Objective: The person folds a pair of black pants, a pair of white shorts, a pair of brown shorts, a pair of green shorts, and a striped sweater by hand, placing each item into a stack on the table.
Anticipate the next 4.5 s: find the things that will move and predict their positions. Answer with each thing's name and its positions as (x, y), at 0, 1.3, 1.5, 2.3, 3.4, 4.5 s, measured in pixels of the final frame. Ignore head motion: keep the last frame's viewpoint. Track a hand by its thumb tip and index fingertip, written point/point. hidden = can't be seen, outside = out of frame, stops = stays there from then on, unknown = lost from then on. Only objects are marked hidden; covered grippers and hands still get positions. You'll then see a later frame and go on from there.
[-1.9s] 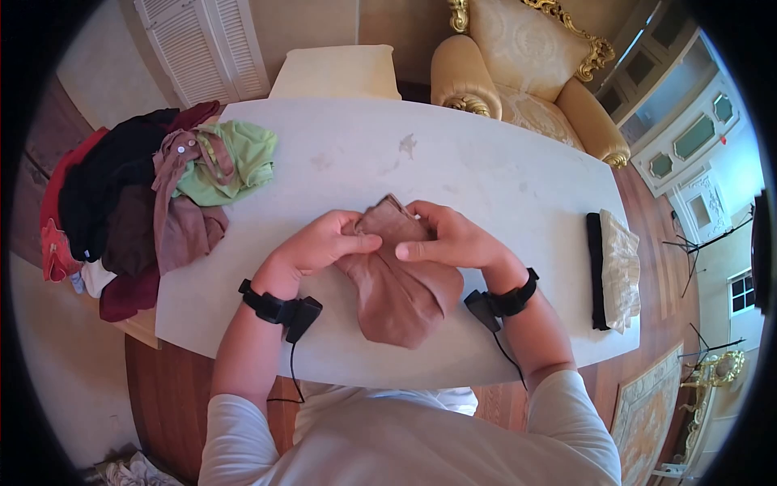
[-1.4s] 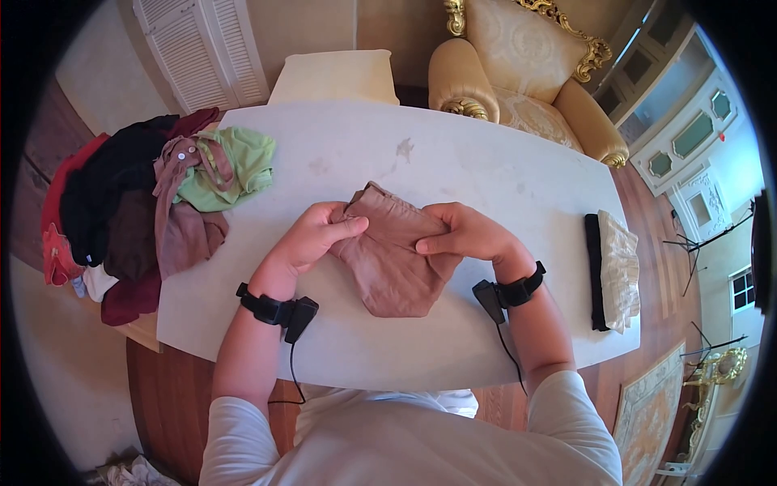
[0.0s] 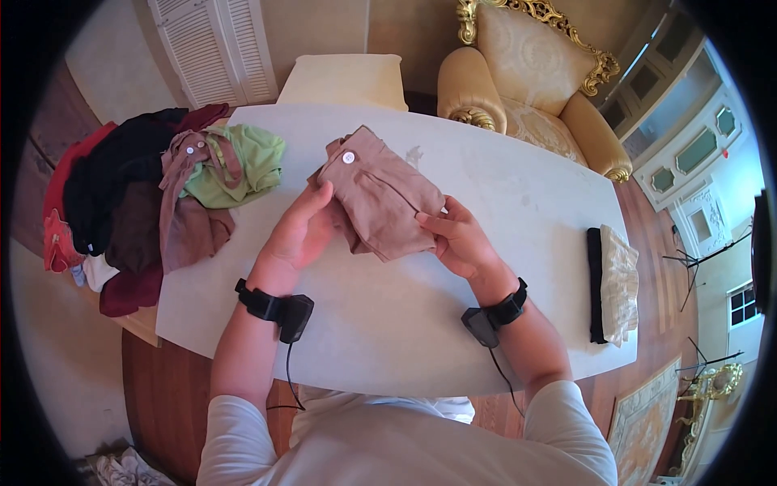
brown buttoned shorts: (380, 198) (400, 216) (406, 236) (396, 253) (403, 286) (418, 210)
left hand: (334, 184)/(351, 164) (371, 254)/(382, 189) (377, 263)/(394, 206) (397, 249)/(397, 197) (396, 264)/(411, 242) (372, 205)/(368, 197)
right hand: (420, 214)/(421, 198) (437, 207)/(424, 191) (437, 201)/(426, 184) (425, 201)/(424, 198) (421, 235)/(422, 229) (458, 184)/(467, 187)

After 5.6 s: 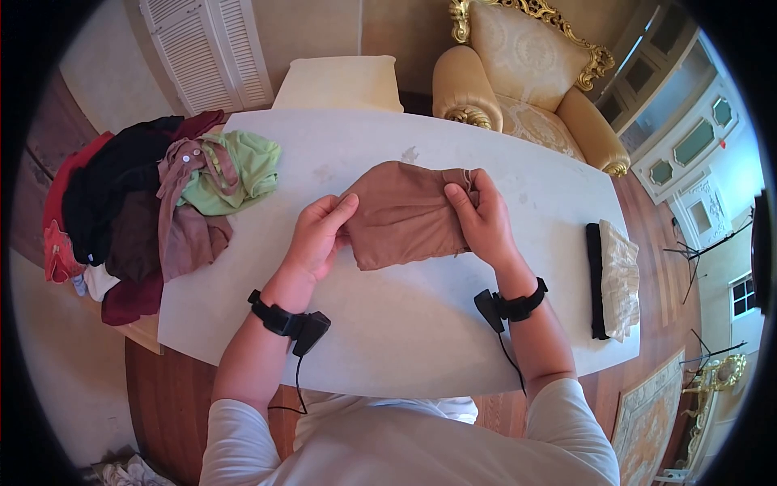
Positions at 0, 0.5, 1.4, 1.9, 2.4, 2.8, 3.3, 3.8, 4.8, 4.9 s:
brown buttoned shorts: (408, 215) (413, 210) (412, 206) (414, 205) (405, 224) (402, 237) (397, 242) (380, 243) (384, 265) (388, 263)
left hand: (348, 195)/(355, 208) (373, 217)/(379, 226) (382, 236)/(384, 231) (373, 220)/(372, 198) (355, 207)/(358, 205) (360, 222)/(361, 207) (393, 248)/(390, 218) (398, 270)/(379, 219) (361, 223)/(346, 204) (363, 221)/(350, 206)
right hand: (449, 187)/(458, 189) (456, 181)/(463, 185) (460, 179)/(468, 182) (456, 182)/(464, 183) (445, 195)/(446, 197) (440, 210)/(444, 212) (420, 224)/(425, 224) (400, 258)/(391, 218) (404, 264)/(417, 242) (411, 267)/(421, 248)

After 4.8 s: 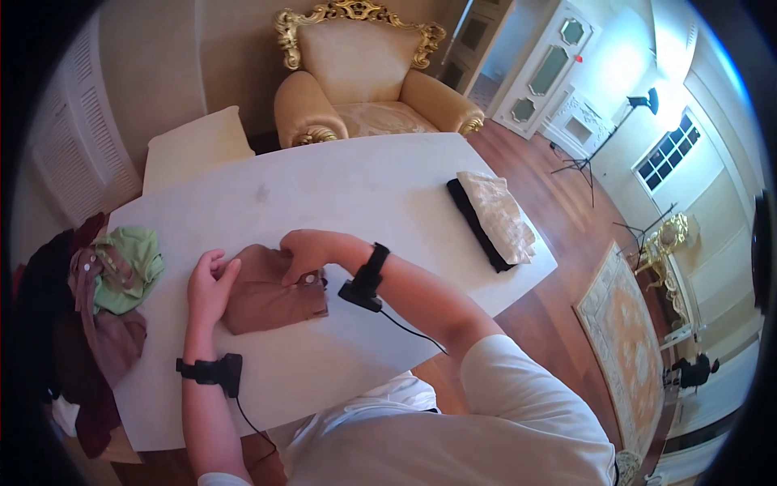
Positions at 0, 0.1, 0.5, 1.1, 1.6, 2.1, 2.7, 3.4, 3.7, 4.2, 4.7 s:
brown buttoned shorts: (272, 292) (271, 289) (371, 227) (502, 207) (498, 205) (486, 205) (489, 202) (492, 207) (492, 207) (489, 211) (500, 208)
right hand: (286, 283)/(292, 261) (290, 282)/(295, 264) (399, 213)/(395, 205) (522, 214)/(522, 211) (518, 195)/(530, 179) (483, 200)/(491, 182) (496, 255)/(509, 201) (477, 181)/(483, 173) (486, 178)/(489, 177) (476, 180)/(481, 171) (293, 195)/(290, 192)

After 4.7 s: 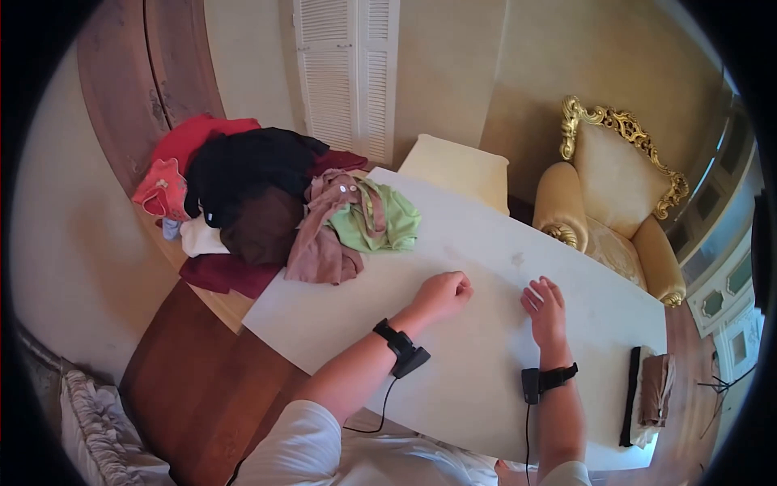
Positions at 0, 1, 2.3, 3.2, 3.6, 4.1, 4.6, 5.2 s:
brown suspender shorts: (322, 239) (295, 238) (462, 310) (466, 331) (462, 331) (477, 343) (481, 344) (483, 352)
left hand: (469, 291)/(465, 289) (297, 186)/(302, 181) (449, 315)/(432, 272) (468, 230)/(463, 228) (443, 252)/(432, 236) (467, 276)/(460, 267) (459, 262)/(457, 261) (490, 286)/(480, 290)
right hand: (546, 282)/(541, 277) (517, 288)/(514, 283) (515, 308)/(522, 291) (524, 315)/(532, 313) (533, 308)/(539, 311) (540, 302)/(545, 299) (538, 312)/(542, 314) (544, 305)/(546, 310)

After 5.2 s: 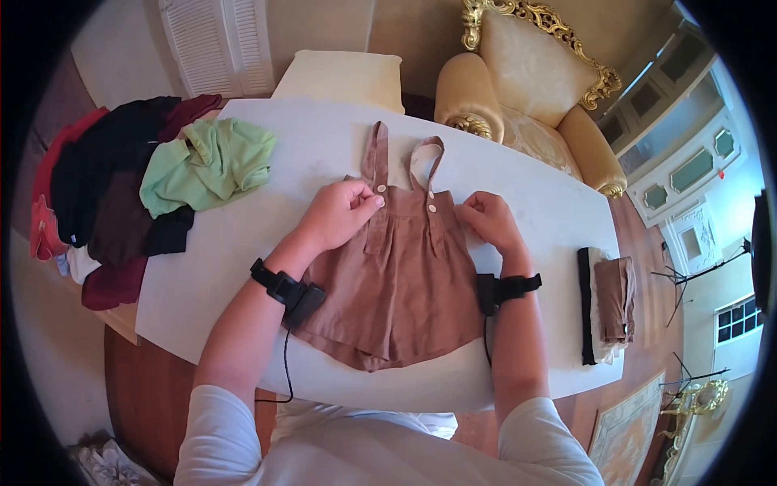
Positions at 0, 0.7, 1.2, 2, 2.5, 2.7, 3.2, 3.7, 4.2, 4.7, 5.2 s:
brown suspender shorts: (396, 279) (393, 281) (406, 276) (390, 285) (391, 284) (381, 286) (363, 291) (387, 285) stops
left hand: (378, 199)/(368, 207) (356, 203)/(366, 192) (354, 202)/(368, 195) (359, 202)/(370, 195) (367, 186)/(353, 150) (360, 177)/(327, 129) (355, 210)/(374, 198) (392, 245)/(391, 191) (385, 244)/(379, 208) (354, 205)/(351, 196) (354, 251)/(353, 247)
right hand: (460, 209)/(465, 215) (471, 198)/(473, 203) (442, 151)/(451, 151) (436, 220)/(431, 214) (375, 146)/(390, 135) (367, 141)/(370, 134) (391, 264)/(380, 246) (424, 228)/(425, 196) (422, 243)/(433, 207) (450, 235)/(441, 207) (444, 272)/(446, 263)

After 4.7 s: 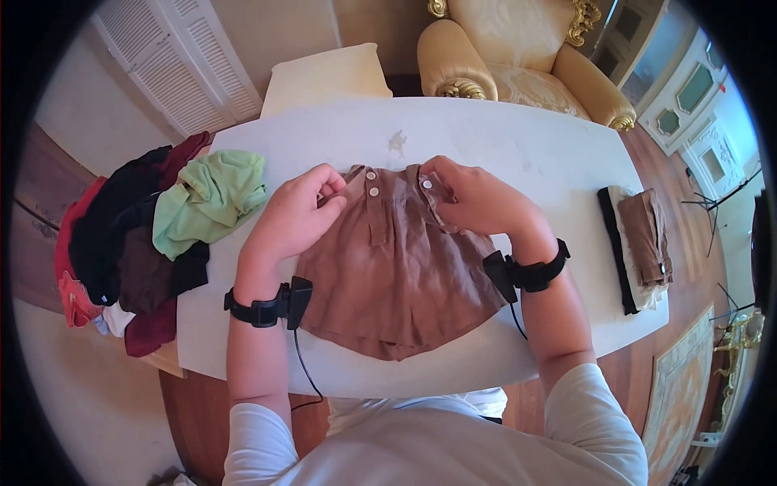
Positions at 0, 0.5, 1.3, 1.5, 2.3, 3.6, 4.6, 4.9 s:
left hand: (341, 200)/(338, 192) (356, 245)/(355, 241) (349, 208)/(331, 199) (342, 211)/(334, 203) (354, 208)/(364, 174) (357, 227)/(355, 189) (299, 267)/(278, 267) (300, 267)/(283, 263)
right hand: (445, 206)/(431, 179) (449, 245)/(452, 234) (417, 215)/(430, 198) (398, 220)/(392, 188) (386, 254)/(377, 244) (472, 215)/(470, 181) (476, 241)/(486, 208) (489, 256)/(493, 235)

